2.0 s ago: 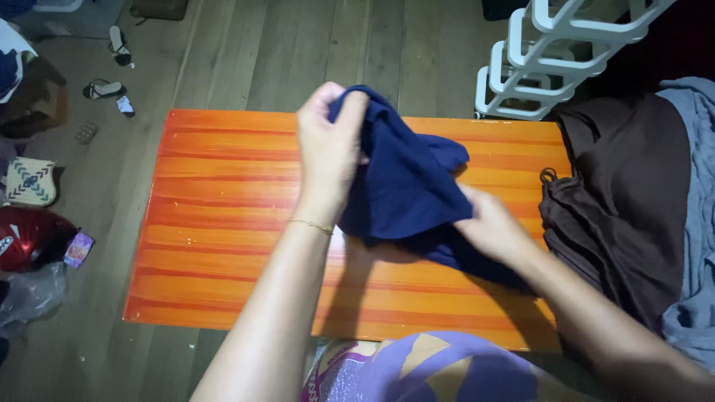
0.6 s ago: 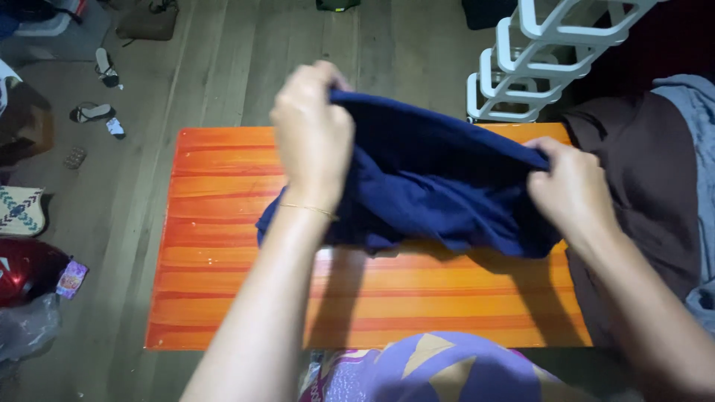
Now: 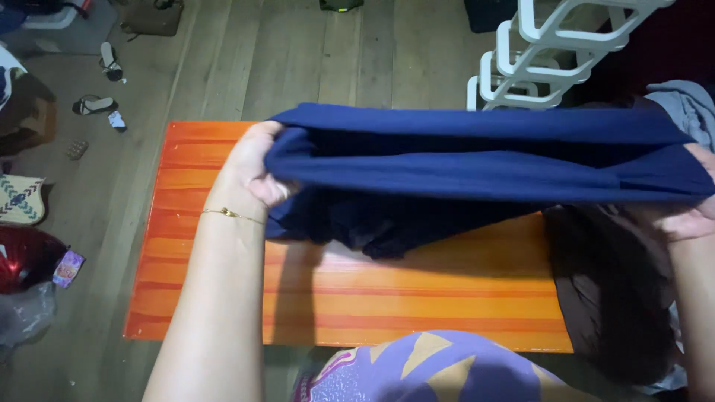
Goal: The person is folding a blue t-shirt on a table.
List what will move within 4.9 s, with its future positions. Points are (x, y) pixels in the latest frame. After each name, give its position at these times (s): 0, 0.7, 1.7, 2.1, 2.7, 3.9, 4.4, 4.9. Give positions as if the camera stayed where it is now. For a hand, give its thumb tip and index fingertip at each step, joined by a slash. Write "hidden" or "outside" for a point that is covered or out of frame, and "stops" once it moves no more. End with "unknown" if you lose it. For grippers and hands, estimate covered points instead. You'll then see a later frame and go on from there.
navy blue t-shirt: (458, 173) (427, 201) (462, 215) (437, 203) (471, 173) (419, 148) (448, 169) (456, 162)
left hand: (286, 112)/(301, 120) (419, 89)/(464, 127) (659, 251)/(660, 276) (347, 135)/(364, 136) (439, 171)/(415, 140) (316, 48)/(371, 42) (387, 54)/(446, 52) (442, 169)/(432, 193)
right hand: (657, 152)/(613, 154) (533, 163)/(513, 158) (455, 169)/(430, 155) (496, 160)/(465, 161) (531, 111)/(526, 126) (481, 206)/(482, 204) (456, 195)/(441, 191) (527, 119)/(468, 123)

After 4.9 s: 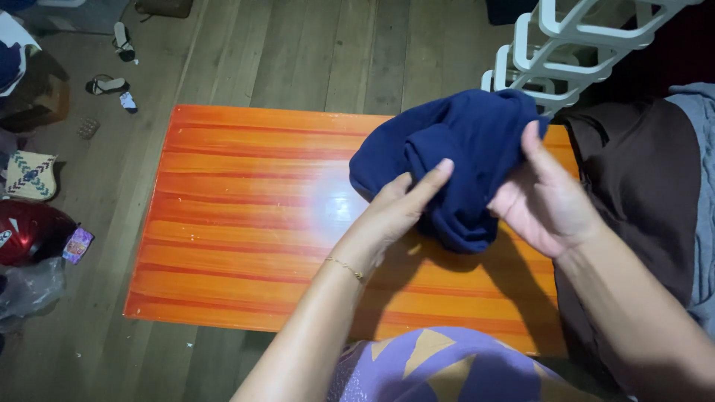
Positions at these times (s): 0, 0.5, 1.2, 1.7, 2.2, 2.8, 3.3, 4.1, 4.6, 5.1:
navy blue t-shirt: (458, 162) (443, 174) (453, 196) (437, 179) (438, 195) (452, 190) (456, 186) (400, 203) (391, 221) (390, 217)
left hand: (443, 168)/(432, 192) (442, 155)/(429, 195) (431, 146)/(453, 143) (341, 133)/(358, 122) (464, 185)/(463, 183) (412, 135)/(462, 148) (388, 121)/(430, 136) (242, 172)/(246, 182) (448, 204)/(454, 146) (439, 209)/(446, 192)
right hand: (533, 122)/(472, 122) (508, 144)/(454, 155) (491, 171)/(454, 181) (560, 133)/(508, 128) (514, 137)/(459, 163) (469, 207)/(461, 184) (581, 144)/(505, 127) (606, 133)/(566, 142) (471, 174)/(456, 176) (471, 192)/(455, 201)

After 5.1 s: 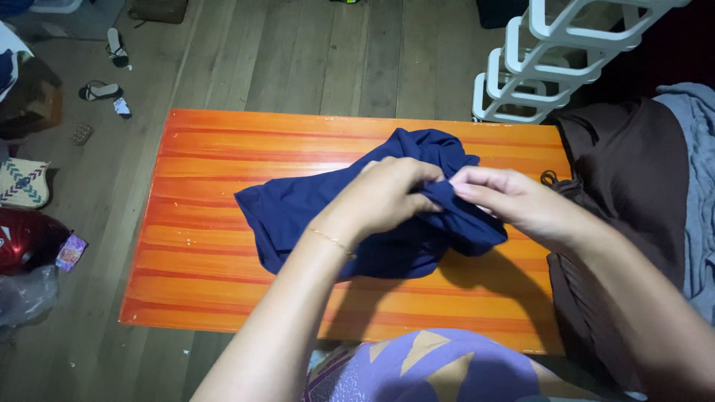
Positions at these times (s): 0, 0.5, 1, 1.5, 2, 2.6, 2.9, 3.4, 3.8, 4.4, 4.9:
navy blue t-shirt: (385, 218) (444, 202) (423, 249) (460, 206) (445, 183) (450, 221) (446, 223) (433, 207) (446, 181) (423, 207) (433, 213)
left hand: (434, 209)/(440, 192) (384, 124)/(386, 121) (516, 247)/(504, 222) (472, 68)/(511, 100) (452, 83)/(461, 125) (471, 158)/(482, 147) (469, 181)/(466, 173) (430, 114)/(435, 112) (403, 90)/(443, 106) (407, 127)/(428, 132) (421, 142)/(463, 156)
right hand: (465, 192)/(449, 201) (597, 132)/(586, 157) (521, 145)/(507, 161) (556, 140)/(559, 115) (593, 119)/(580, 89) (484, 130)/(485, 124) (466, 136)/(467, 122) (453, 157)/(463, 140) (534, 107)/(532, 77) (461, 173)/(468, 162) (463, 194)/(458, 200)

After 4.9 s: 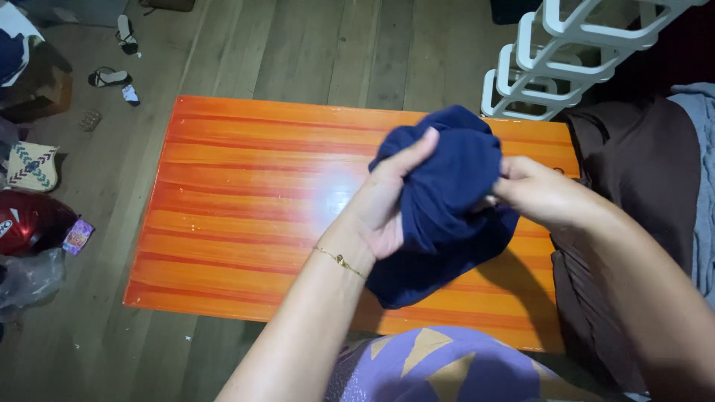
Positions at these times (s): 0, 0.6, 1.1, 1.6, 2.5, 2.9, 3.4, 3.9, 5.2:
navy blue t-shirt: (441, 207) (447, 200) (440, 211) (463, 201) (498, 141) (477, 158) (450, 154) (455, 171) (469, 184)
left hand: (432, 133)/(475, 149) (408, 126)/(417, 128) (397, 132)/(420, 137) (483, 255)/(451, 246) (399, 57)/(496, 112) (369, 68)/(433, 116) (460, 110)/(461, 84) (477, 138)/(484, 130) (453, 139)/(473, 147)
right hand: (471, 188)/(465, 194) (526, 153)/(472, 160) (564, 154)/(559, 173) (643, 81)/(612, 59) (570, 152)/(566, 135) (548, 151)/(549, 108) (505, 139)/(491, 136) (497, 151)/(500, 119) (456, 236)/(456, 216)

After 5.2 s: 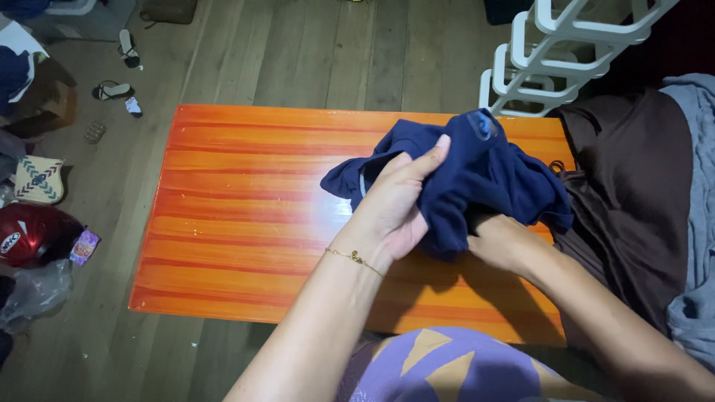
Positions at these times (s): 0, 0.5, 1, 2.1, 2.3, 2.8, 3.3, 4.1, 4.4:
navy blue t-shirt: (464, 184) (463, 190) (462, 196) (438, 162) (428, 151) (425, 168) (416, 167) (373, 127) (387, 135)
left hand: (443, 139)/(464, 147) (504, 259)/(498, 241) (441, 161)/(464, 163) (351, 102)/(352, 90) (333, 73)/(320, 41) (459, 192)/(430, 108) (415, 146)/(423, 142) (197, 38)/(245, 11) (178, 64)/(234, 50)
right hand: (454, 236)/(454, 216) (511, 155)/(498, 165) (468, 201)/(451, 203) (643, 100)/(643, 56) (582, 123)/(594, 84) (483, 121)/(494, 103) (439, 168)/(451, 136) (550, 166)/(562, 134) (608, 147)/(617, 127)

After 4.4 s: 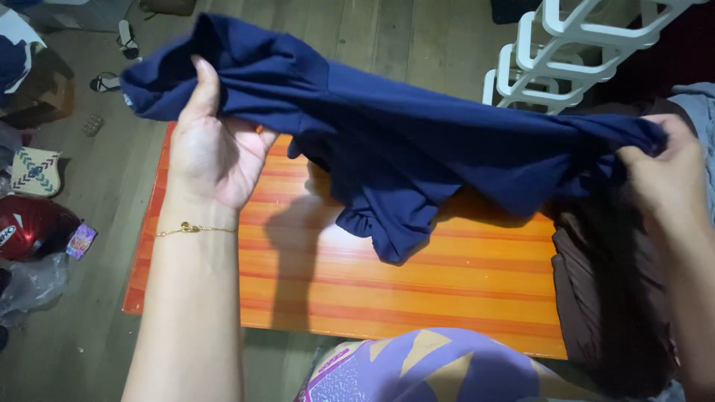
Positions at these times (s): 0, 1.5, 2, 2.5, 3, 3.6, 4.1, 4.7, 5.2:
navy blue t-shirt: (397, 134) (417, 25) (406, 163) (407, 161) (403, 168) (410, 171) (407, 156) (413, 171) (412, 172)
left hand: (190, 54)/(247, 42) (144, 41)/(216, 9) (249, 199)/(272, 193) (266, 198)/(256, 195) (230, 190)/(234, 184) (234, 174)/(253, 195) (214, 186)/(222, 181) (246, 190)/(255, 185) (253, 191)/(262, 186)
right hand: (616, 152)/(627, 132) outside (555, 197)/(550, 194) (546, 182)/(562, 170) (556, 206)/(555, 196) (556, 197)/(550, 201) (589, 170)/(585, 168) (538, 212)/(568, 194) (524, 216)/(551, 194)

